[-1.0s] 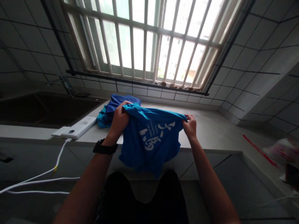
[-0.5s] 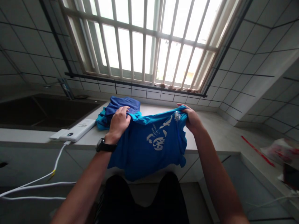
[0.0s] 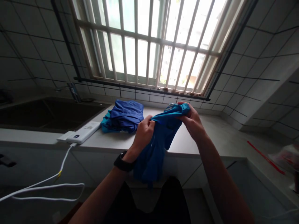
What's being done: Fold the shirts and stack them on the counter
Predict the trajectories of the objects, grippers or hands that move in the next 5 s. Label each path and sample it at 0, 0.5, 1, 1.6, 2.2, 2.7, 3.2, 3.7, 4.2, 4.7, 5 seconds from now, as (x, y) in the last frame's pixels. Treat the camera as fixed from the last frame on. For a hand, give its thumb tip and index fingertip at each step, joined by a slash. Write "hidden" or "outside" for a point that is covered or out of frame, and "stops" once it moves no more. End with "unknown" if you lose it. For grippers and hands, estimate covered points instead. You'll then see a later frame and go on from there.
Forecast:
turquoise T-shirt with white print: (156, 140) (155, 147) (163, 137) (159, 140) (161, 144) (159, 144) (159, 144) (159, 147) (160, 146) stops
left hand: (154, 118)/(155, 123) (149, 114)/(142, 114) (138, 103)/(136, 106) (149, 104)/(150, 102) (158, 134)/(157, 130) (136, 128)/(130, 125) (127, 115)/(126, 118) (156, 129)/(156, 126) stops
right hand: (178, 112)/(176, 105) (190, 104)/(193, 112) (201, 107)/(200, 107) (189, 114)/(188, 113) (175, 127)/(174, 127) (170, 130)/(172, 127) (171, 129)/(175, 126) (170, 128)/(173, 125) (190, 130)/(192, 134) (193, 130)/(197, 132) (207, 129)/(213, 128)

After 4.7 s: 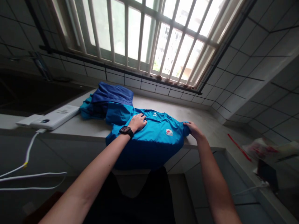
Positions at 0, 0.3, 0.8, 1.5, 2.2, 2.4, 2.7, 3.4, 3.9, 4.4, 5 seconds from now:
turquoise T-shirt with white print: (149, 137) (150, 137) (150, 137) (150, 135) (151, 135) (151, 135) (150, 134) (149, 135) (149, 136) (156, 134) (154, 136)
right hand: (183, 122)/(186, 125) (195, 122)/(201, 122) (180, 126)/(179, 122) (161, 122)/(161, 119) (183, 127)/(184, 126) (190, 132)/(194, 132) (191, 125)/(192, 127) (188, 128)/(192, 122) (186, 131)/(194, 124) unknown

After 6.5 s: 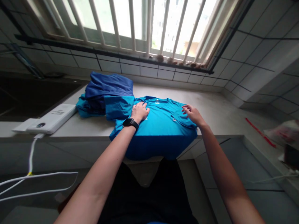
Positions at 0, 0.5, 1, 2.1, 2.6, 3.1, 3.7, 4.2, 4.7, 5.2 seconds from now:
left hand: (147, 108)/(147, 106) (148, 107)/(148, 101) (118, 105)/(112, 102) (146, 119)/(143, 121) (140, 110)/(138, 111) (139, 109)/(139, 111) (141, 109)/(138, 107) (142, 108)/(140, 106) (145, 90)/(147, 88) (145, 91)/(145, 91)
right hand: (182, 109)/(180, 109) (177, 113)/(176, 110) (177, 113)/(175, 110) (176, 114)/(175, 110) (176, 114)/(175, 110) (180, 110)/(179, 106) (178, 111)/(180, 102) (173, 108)/(176, 105) (175, 93)/(175, 92) (177, 95)/(175, 96)

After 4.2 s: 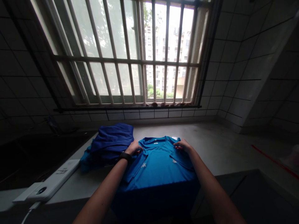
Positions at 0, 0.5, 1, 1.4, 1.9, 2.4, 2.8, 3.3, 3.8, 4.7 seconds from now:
turquoise T-shirt with white print: (158, 171) (159, 164) (159, 167) (159, 171) (162, 167) (160, 161) (161, 165) (163, 159) (163, 152) (163, 156)
left hand: (142, 151)/(141, 149) (144, 133)/(146, 130) (143, 135)/(144, 134) (138, 164)/(142, 161) (139, 157)/(144, 156) (144, 142)/(146, 140) (135, 164)/(140, 163) (136, 162)/(143, 160) (140, 152)/(145, 148) (136, 172)/(142, 167)
right hand: (173, 145)/(175, 141) (171, 131)/(172, 129) (174, 133)/(172, 133) (181, 158)/(178, 153) (177, 150)/(176, 151) (173, 140)/(172, 140) (185, 153)/(183, 153) (183, 154)/(186, 158) (183, 145)/(182, 146) (194, 161)/(192, 160)

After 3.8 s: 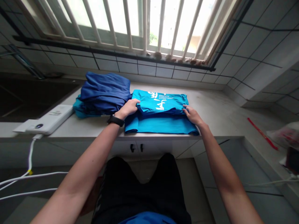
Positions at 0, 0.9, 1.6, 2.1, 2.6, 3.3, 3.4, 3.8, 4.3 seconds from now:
turquoise T-shirt with white print: (160, 112) (160, 114) (158, 116) (160, 115) (163, 110) (167, 118) (169, 119) (169, 118) (160, 116)
left hand: (136, 108)/(142, 105) (132, 123)/(138, 120) (139, 129)/(140, 127) (141, 129)/(140, 126) (137, 125)/(139, 119) (143, 130)/(142, 117) (144, 132)/(143, 120) (139, 131)/(142, 130) (135, 130)/(132, 134)
right hand: (182, 108)/(180, 109) (190, 122)/(187, 122) (181, 128)/(177, 122) (188, 116)/(187, 115) (174, 105)/(174, 101) (186, 137)/(183, 140) (190, 135)/(184, 135) (182, 116)/(183, 114) (170, 108)/(168, 105)

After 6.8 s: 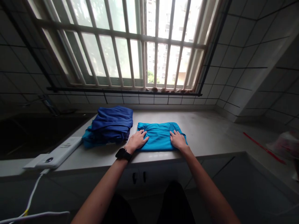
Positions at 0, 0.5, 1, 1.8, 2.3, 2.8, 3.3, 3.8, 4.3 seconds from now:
turquoise T-shirt with white print: (159, 136) (158, 139) (161, 139) (168, 139) (167, 140) (124, 105) (106, 114) (116, 116) (116, 116)
left hand: (147, 137)/(147, 133) (149, 150)/(145, 149) (135, 146)/(144, 139) (155, 125)/(157, 118) (157, 142)/(153, 140) (117, 114)/(108, 112) (106, 124)/(105, 126) (108, 119)/(108, 117) (110, 113)/(106, 113)
right hand: (171, 136)/(169, 132) (169, 134)/(166, 132) (147, 160)/(144, 160) (192, 131)/(192, 128) (177, 144)/(178, 142) (141, 99)/(138, 93) (116, 116)/(111, 109) (105, 125)/(105, 124) (105, 124)/(106, 126)

